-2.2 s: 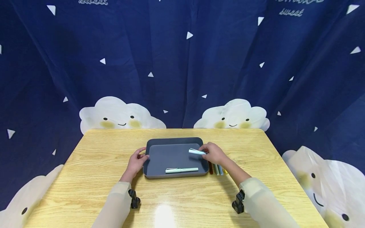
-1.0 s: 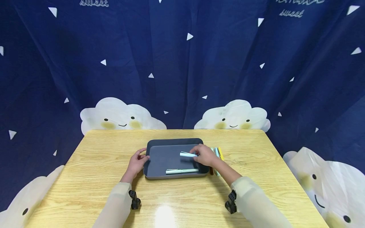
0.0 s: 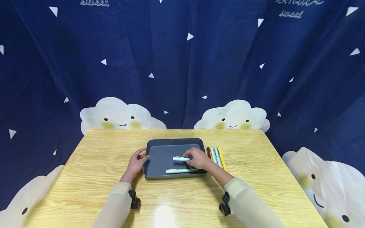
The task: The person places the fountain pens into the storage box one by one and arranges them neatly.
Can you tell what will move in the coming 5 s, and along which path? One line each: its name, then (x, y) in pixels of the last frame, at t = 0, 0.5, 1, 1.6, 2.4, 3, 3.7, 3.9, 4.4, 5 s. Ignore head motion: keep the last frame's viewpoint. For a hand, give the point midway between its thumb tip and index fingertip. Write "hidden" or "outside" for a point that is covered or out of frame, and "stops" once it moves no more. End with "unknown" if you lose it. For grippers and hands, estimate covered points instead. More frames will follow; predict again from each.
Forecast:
light blue fountain pen: (183, 159) (181, 162) (179, 164) (179, 165) (178, 166) (178, 167) (183, 167) stops
right hand: (186, 160) (184, 162) (183, 164) (182, 165) (181, 166) (180, 166) (181, 162) (182, 159) (188, 154) (195, 148)

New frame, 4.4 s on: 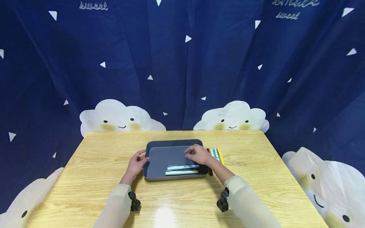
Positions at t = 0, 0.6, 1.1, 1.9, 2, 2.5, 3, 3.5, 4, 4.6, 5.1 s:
right hand: (187, 155) (194, 150) (202, 147) (213, 148) (215, 148) (221, 151) (223, 155) (223, 157) stops

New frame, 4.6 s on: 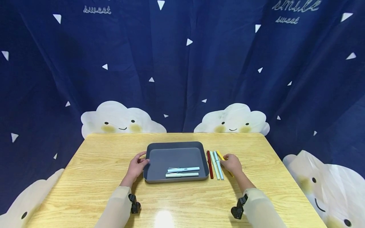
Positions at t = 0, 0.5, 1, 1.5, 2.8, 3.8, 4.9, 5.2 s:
yellow fountain pen: (222, 158) (222, 156) (221, 154) (220, 154) (215, 152) (209, 153) (202, 154) (200, 154)
right hand: (224, 160) (226, 158) (225, 157) (223, 157) (219, 156) (212, 155) (207, 155) (205, 156)

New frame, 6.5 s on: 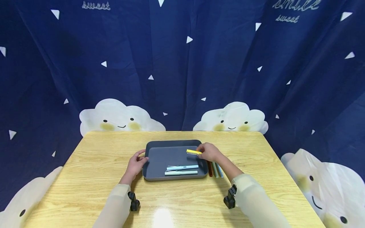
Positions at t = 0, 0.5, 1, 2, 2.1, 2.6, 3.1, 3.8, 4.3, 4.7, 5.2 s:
yellow fountain pen: (195, 152) (191, 153) (187, 154) (180, 158) (179, 159) (178, 161) stops
right hand: (199, 154) (196, 155) (191, 155) (184, 160) (183, 160) (182, 162) stops

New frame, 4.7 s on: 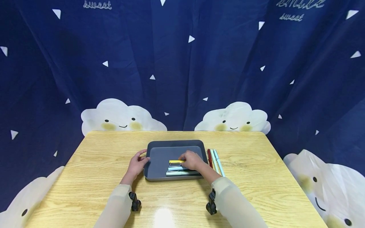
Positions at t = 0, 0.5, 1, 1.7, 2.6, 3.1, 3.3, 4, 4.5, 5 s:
right hand: (181, 163) (181, 163) (181, 163) (182, 162) (185, 156) (189, 152) (192, 150) (201, 145) (209, 145) (213, 146)

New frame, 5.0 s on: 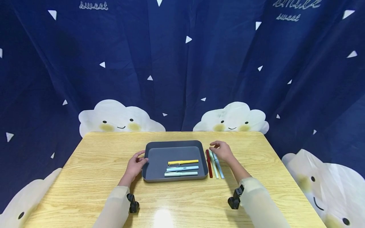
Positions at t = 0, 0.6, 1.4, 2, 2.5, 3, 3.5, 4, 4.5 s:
right hand: (211, 146) (217, 150) (219, 155) (218, 157) (217, 158) (218, 158) (218, 159) (219, 158) (221, 157)

